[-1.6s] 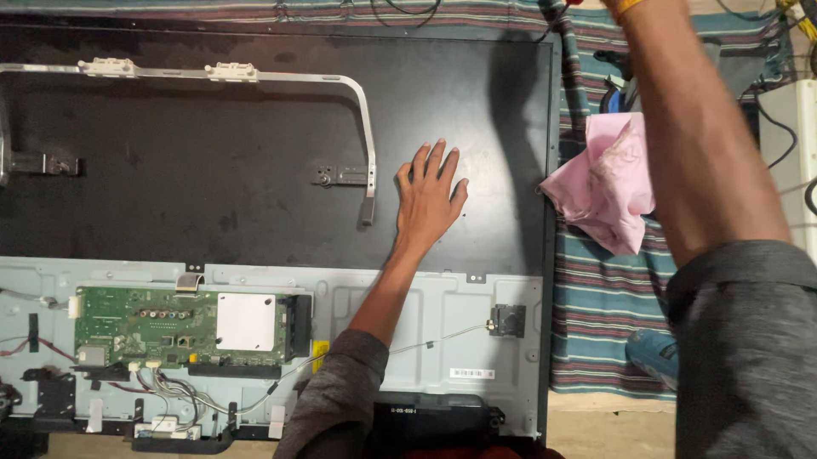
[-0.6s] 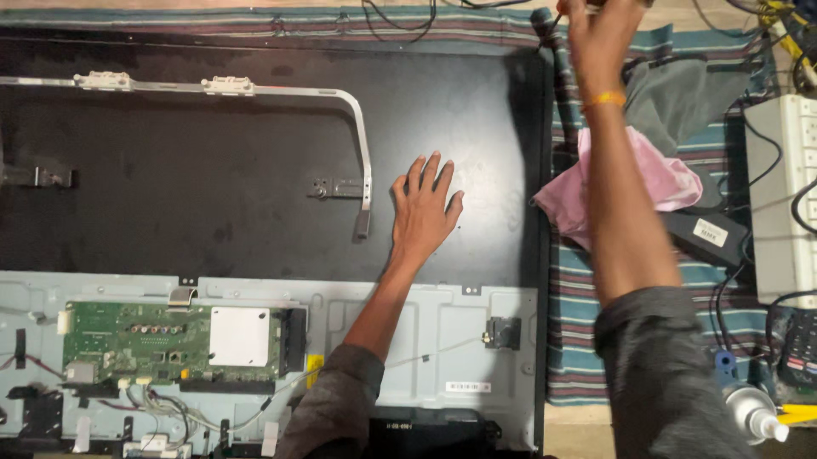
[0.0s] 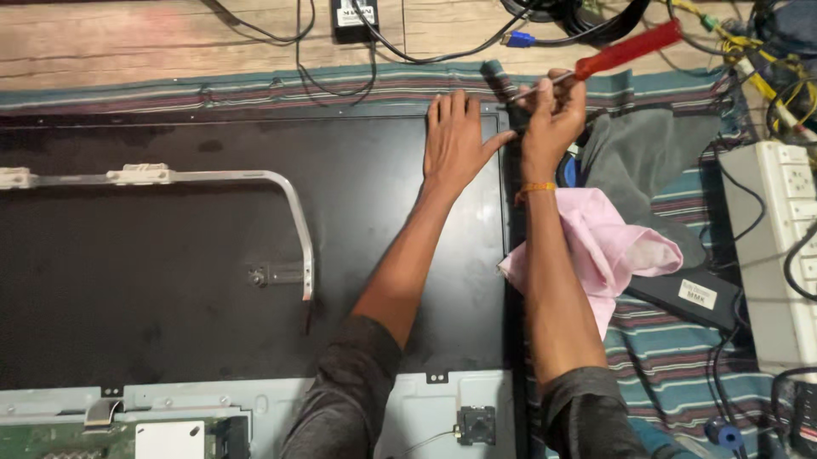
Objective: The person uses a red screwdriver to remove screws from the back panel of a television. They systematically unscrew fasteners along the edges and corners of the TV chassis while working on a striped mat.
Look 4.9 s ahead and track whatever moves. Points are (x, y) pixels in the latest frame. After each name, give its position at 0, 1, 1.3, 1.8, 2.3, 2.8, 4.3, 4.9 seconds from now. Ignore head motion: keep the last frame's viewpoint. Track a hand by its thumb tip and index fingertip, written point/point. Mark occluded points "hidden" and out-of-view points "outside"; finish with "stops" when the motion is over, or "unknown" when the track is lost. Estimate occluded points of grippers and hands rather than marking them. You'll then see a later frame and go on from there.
red-handled screwdriver: (597, 64) (540, 63) (561, 63) (567, 68) (569, 68) (557, 66) (543, 68) (535, 77)
left hand: (511, 137)/(477, 99) (494, 138)/(478, 109) (497, 132)/(481, 112) (493, 125)/(488, 112) (489, 127)/(482, 119) (487, 126)/(478, 113) (486, 127)/(482, 110) (493, 115)/(491, 111)
right hand: (547, 83)/(552, 76) (505, 91)/(507, 85) (518, 86)/(523, 81) (521, 89)/(530, 84) (524, 87)/(530, 81) (515, 89)/(520, 83) (504, 96)/(504, 96) (499, 101)/(501, 93)

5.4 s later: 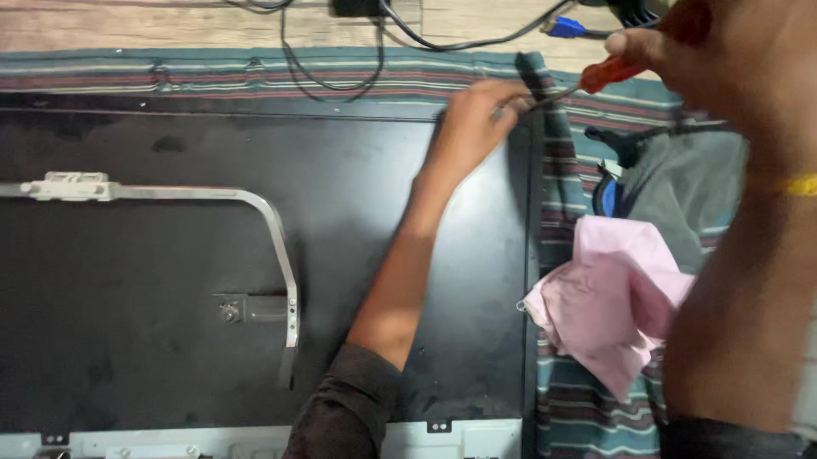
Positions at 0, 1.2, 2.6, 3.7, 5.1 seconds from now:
red-handled screwdriver: (603, 74) (579, 69) (570, 84) (629, 108) hidden
left hand: (522, 103)/(524, 90) (493, 97)/(497, 89) (491, 101)/(500, 93) (494, 89)/(494, 84) (501, 89)/(504, 81)
right hand: (613, 43)/(646, 23) (568, 62)/(574, 33) (585, 69)/(596, 68) (544, 120)/(553, 111) (589, 104)/(600, 84)

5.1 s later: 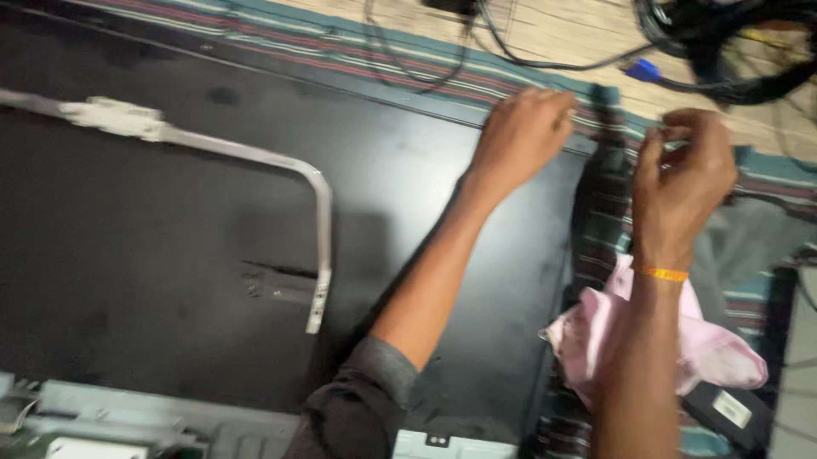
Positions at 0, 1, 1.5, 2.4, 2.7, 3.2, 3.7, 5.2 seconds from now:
red-handled screwdriver: hidden (742, 99) (741, 108) (747, 120) (751, 114) (684, 101) (708, 97) (723, 142)
left hand: (566, 115)/(570, 108) (593, 145)/(607, 131) (596, 147)/(607, 136) (585, 125)/(596, 117) (588, 124)/(598, 115) (595, 141)/(600, 126) (576, 125)/(594, 108) (539, 131)/(530, 117)
right hand: (648, 148)/(666, 131) (701, 116)/outside (707, 123)/outside (726, 117)/outside (720, 112)/outside (604, 116)/(649, 73) (651, 119)/(655, 93) (584, 153)/(574, 130)

